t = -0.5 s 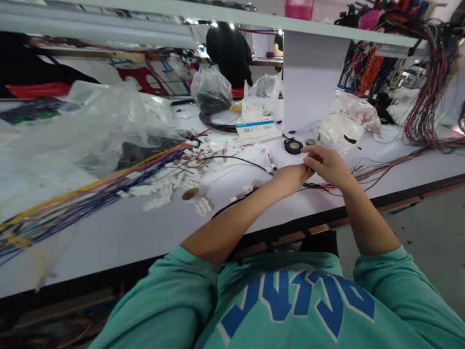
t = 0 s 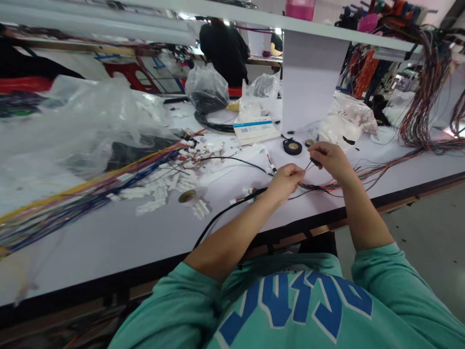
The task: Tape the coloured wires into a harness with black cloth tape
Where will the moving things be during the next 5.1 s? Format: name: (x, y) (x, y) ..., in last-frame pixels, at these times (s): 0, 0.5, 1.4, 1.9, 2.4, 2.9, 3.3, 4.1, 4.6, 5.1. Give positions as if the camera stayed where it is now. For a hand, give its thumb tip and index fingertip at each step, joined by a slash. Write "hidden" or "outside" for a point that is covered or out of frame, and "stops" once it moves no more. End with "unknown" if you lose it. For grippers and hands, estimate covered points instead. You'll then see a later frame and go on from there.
pink and black wire with black connector: (308, 165) (298, 155) (305, 162) (305, 165) (306, 167) (308, 169) (309, 167) (325, 173) (325, 173) (327, 184)
small black cloth tape roll: (319, 160) (316, 160) (303, 169) (300, 159) (292, 163) (301, 160) (287, 161) (305, 160) (301, 176) (297, 170)
left hand: (304, 173)/(302, 175) (299, 162)/(294, 166) (299, 168)/(298, 171) (301, 167)/(292, 156) (301, 173)/(298, 170) (298, 173)/(294, 176) (303, 161)/(298, 167) (306, 172)/(298, 156) (314, 206)/(304, 193) (306, 177)/(297, 173)
right hand: (312, 149)/(309, 150) (316, 166)/(312, 165) (302, 172)/(296, 175) (303, 167)/(295, 165) (300, 171)/(295, 165) (300, 167)/(301, 167) (299, 168)/(303, 170) (310, 172)/(311, 174) (309, 175)/(315, 180) (306, 180)/(312, 182)

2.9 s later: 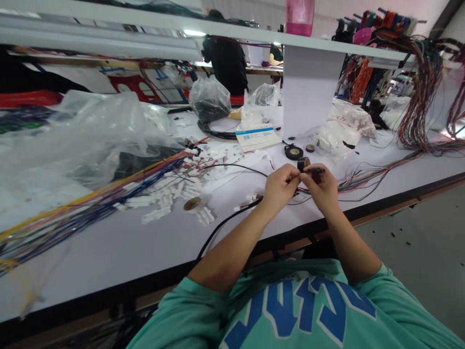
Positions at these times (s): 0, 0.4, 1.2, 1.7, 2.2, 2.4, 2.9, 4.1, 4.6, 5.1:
pink and black wire with black connector: (311, 174) (311, 172) (327, 177) (328, 178) (330, 188) (332, 182) (331, 191) (338, 199) (342, 196) (343, 183)
small black cloth tape roll: (303, 165) (290, 167) (309, 167) (306, 183) (301, 178) (299, 189) (306, 188) (299, 190) (305, 184) (304, 191)
left hand: (301, 178)/(297, 181) (306, 166)/(301, 173) (309, 177)/(300, 161) (318, 210)/(308, 198) (309, 182)/(300, 178) (315, 194)/(305, 189) (304, 193)/(305, 197) (314, 190)/(308, 193) (307, 193)/(306, 198) (323, 197)/(311, 191)
right hand: (302, 172)/(304, 172) (301, 173)/(306, 175) (313, 177)/(313, 178) (312, 179)/(317, 184) (309, 185)/(315, 187) (312, 181)/(317, 184) (306, 191)/(309, 190) (311, 195)/(316, 197) (310, 193)/(313, 193) (317, 179)/(321, 185)

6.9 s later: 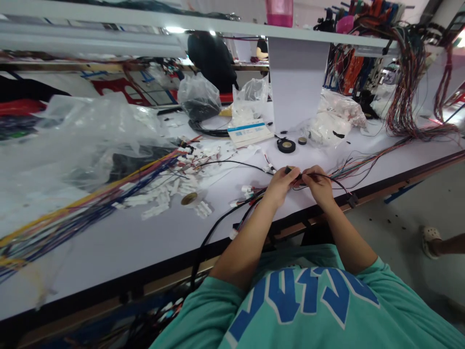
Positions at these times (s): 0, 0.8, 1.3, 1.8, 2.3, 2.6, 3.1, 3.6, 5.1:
pink and black wire with black connector: (331, 178) (317, 171) (252, 175) (241, 170) (244, 175) (240, 160) (251, 178) (248, 169) (257, 173)
coloured wire harness with black branches: (295, 185) (294, 185) (291, 185) (288, 186) (287, 185) (289, 184) (291, 182) (285, 184) (291, 174)
small black cloth tape roll: (290, 172) (295, 178) (289, 181) (283, 183) (283, 185) (284, 186) (282, 185) (288, 183) (290, 171)
left hand: (301, 169)/(297, 171) (293, 171)/(292, 175) (288, 176)/(292, 178) (280, 167)/(281, 171) (284, 173)/(288, 177) (278, 163)/(281, 167) (282, 172)/(282, 177) (281, 176)/(284, 182) (289, 164)/(293, 169)
right hand: (303, 175)/(307, 177) (293, 181)/(292, 171) (286, 177)/(280, 175) (288, 195)/(278, 200) (289, 174)/(284, 176) (286, 177)/(281, 179) (288, 177)/(284, 174) (286, 190)/(286, 180) (293, 170)/(285, 171)

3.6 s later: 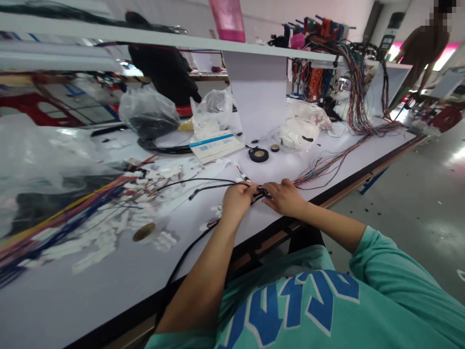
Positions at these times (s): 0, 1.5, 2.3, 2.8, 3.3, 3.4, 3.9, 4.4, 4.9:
pink and black wire with black connector: (217, 185) (228, 187) (301, 159) (281, 144) (281, 149) (283, 150) (285, 151) (283, 152) (275, 149)
coloured wire harness with black branches: (262, 194) (266, 183) (262, 181) (263, 183) (260, 191) stops
small black cloth tape roll: (264, 192) (264, 179) (256, 175) (258, 171) (257, 181) (257, 183) (260, 181) (270, 186) (268, 186)
left hand: (256, 186)/(259, 192) (262, 173)/(266, 177) (256, 198)/(255, 174) (259, 191)/(255, 189) (262, 192)/(257, 196) (261, 193)/(253, 196) (263, 183)/(264, 181) (261, 183)/(263, 185) (265, 175)/(262, 179)
right hand: (262, 200)/(261, 189) (268, 178)/(260, 181) (262, 169)/(264, 173) (264, 159)/(272, 164) (257, 170)/(268, 173) (256, 174)/(267, 176) (254, 174)/(266, 177) (255, 173)/(265, 177) (255, 166)/(256, 176)

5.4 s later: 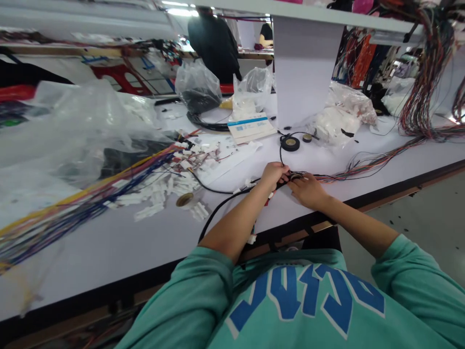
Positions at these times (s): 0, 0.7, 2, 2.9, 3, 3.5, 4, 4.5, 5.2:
pink and black wire with black connector: (289, 135) (308, 145) (322, 184) (304, 152) (305, 143) (309, 155) (314, 157) (307, 157) (312, 172)
small black cloth tape roll: (295, 178) (294, 167) hidden hidden hidden hidden hidden hidden hidden
right hand: (293, 191)/(288, 185) (296, 168)/(286, 167) (291, 165)/(292, 167) (285, 192)/(277, 184) (285, 194)/(275, 187) (298, 170)/(295, 171) (295, 169)/(296, 172) (273, 212)/(274, 217) (333, 192)/(328, 191)

